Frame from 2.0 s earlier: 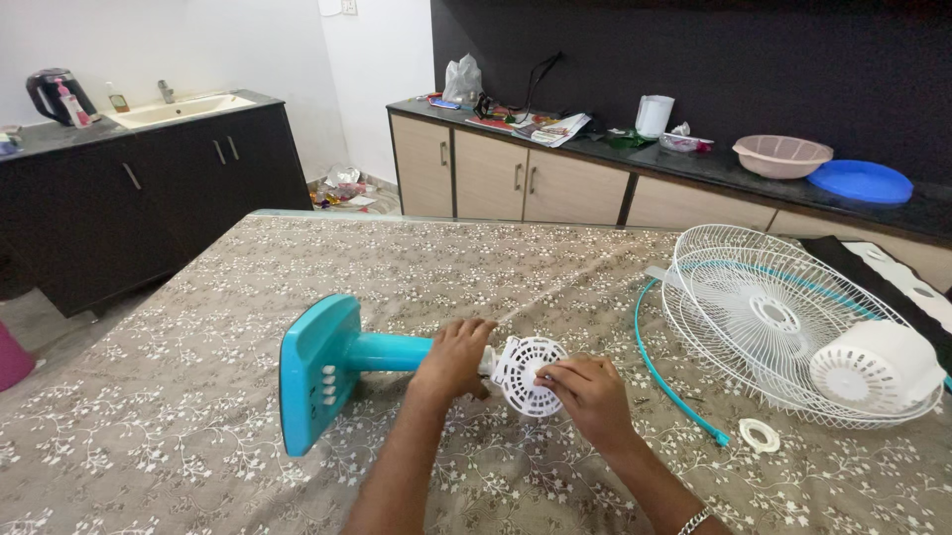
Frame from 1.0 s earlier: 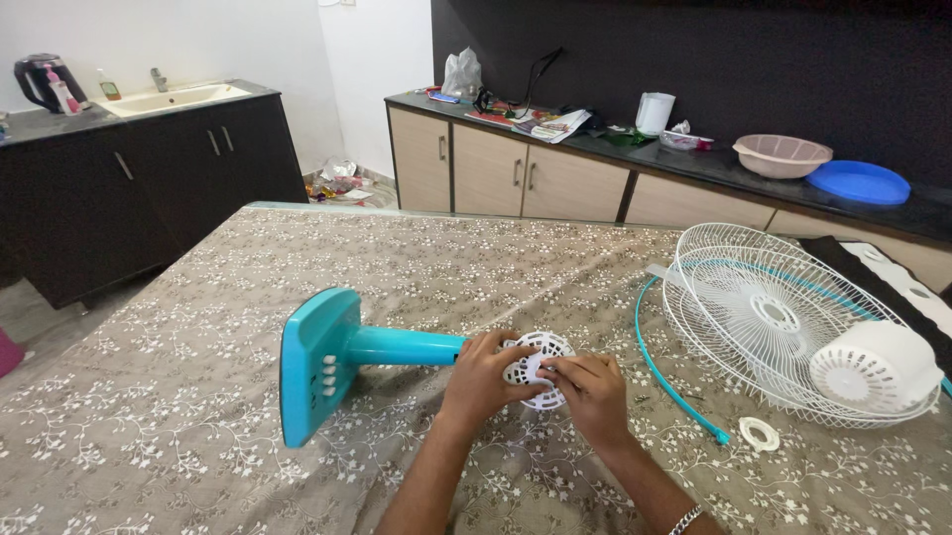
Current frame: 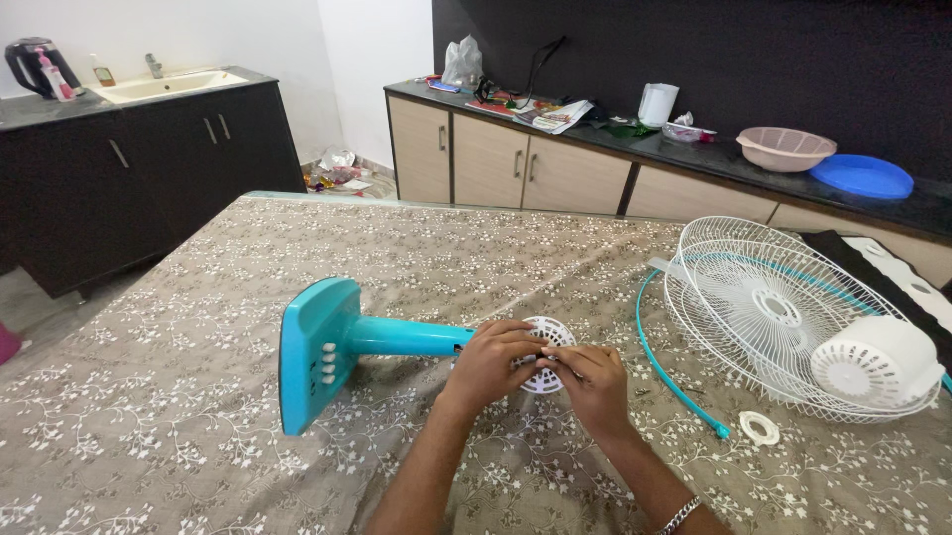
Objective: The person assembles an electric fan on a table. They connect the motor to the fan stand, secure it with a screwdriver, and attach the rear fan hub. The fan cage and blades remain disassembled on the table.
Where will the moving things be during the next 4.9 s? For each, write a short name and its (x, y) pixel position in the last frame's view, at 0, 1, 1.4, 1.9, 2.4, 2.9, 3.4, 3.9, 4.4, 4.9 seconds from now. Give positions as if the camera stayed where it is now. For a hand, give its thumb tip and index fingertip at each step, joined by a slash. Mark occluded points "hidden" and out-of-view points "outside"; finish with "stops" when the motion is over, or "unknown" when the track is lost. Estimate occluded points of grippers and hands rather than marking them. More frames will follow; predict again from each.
left hand: (543, 365)/(543, 349) (547, 367)/(548, 357) (547, 362)/(546, 354) (549, 368)/(547, 360) (552, 364)/(550, 354) (552, 370)/(548, 358) (554, 374)/(549, 361) (552, 382)/(554, 363) (551, 381)/(548, 368) (551, 377)/(546, 366)
right hand: (544, 366)/(545, 350) (557, 379)/(576, 331) (541, 405)/(577, 331) (536, 415)/(577, 332) (537, 408)/(581, 337) (535, 409)/(581, 337) (538, 409)/(584, 338) (550, 396)/(581, 334) (548, 400)/(579, 330) (538, 407)/(575, 330)

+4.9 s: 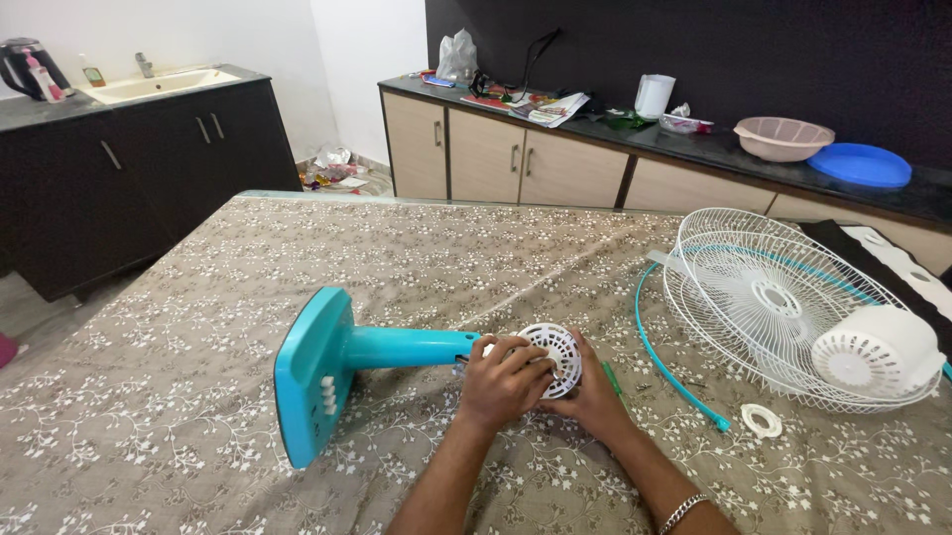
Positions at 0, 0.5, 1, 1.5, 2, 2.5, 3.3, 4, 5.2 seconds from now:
right hand: (538, 405)/(573, 327) (540, 407)/(573, 329) (552, 392)/(582, 326) (562, 399)/(572, 335) (560, 403)/(576, 336) (619, 343)/(618, 332) (562, 404)/(571, 331) (636, 355)/(629, 343) (639, 361)/(634, 351)

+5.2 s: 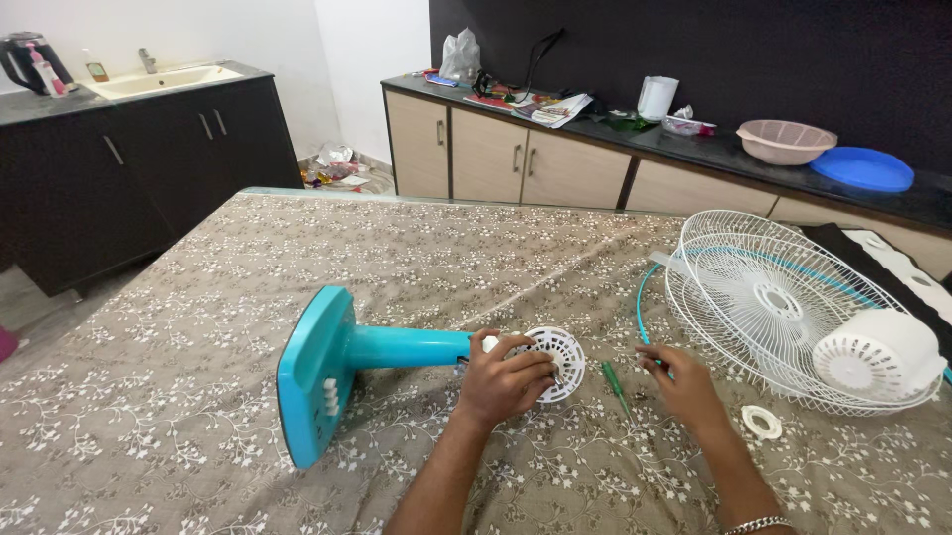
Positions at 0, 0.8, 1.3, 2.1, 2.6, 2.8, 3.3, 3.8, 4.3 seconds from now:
small metal screw: (640, 351) (555, 354) (548, 351) (547, 350) (550, 351) (550, 352) hidden hidden hidden
right hand: (642, 362)/(637, 352) (565, 360)/(564, 352) (558, 357)/(555, 349) (555, 360)/(552, 351) (557, 366)/(555, 352) (557, 366)/(557, 352) (555, 366)/(552, 351) (559, 358)/(552, 348) (555, 455)/(549, 432)

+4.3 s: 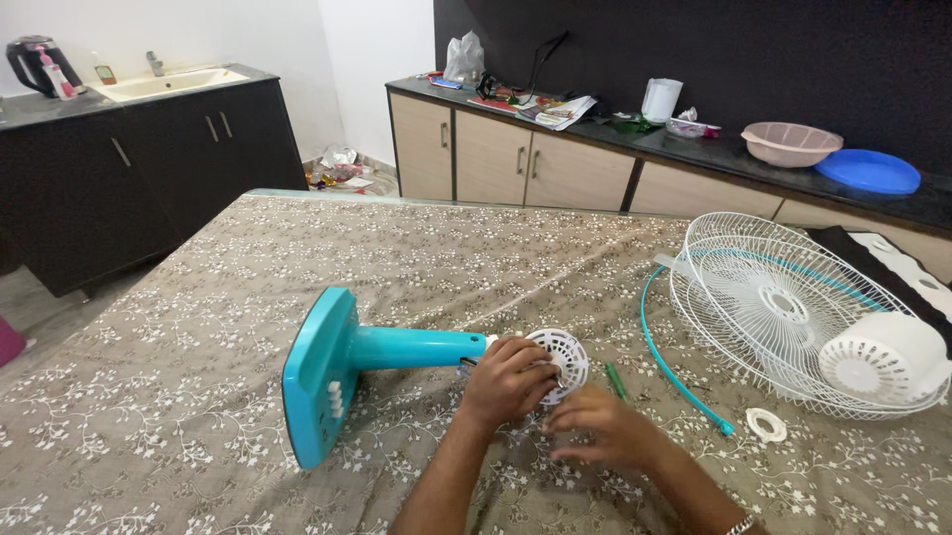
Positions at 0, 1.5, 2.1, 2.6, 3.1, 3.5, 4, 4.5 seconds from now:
small metal screw: hidden hidden (582, 363) (571, 369) (571, 367) (575, 364) (562, 353) (554, 354)
right hand: (559, 458)/(553, 435) (560, 457)/(554, 445) (595, 372)/(586, 360) (582, 382)/(574, 368) (583, 378)/(575, 363) (582, 379)/(581, 363) (567, 363)/(568, 351) (560, 365)/(559, 353)

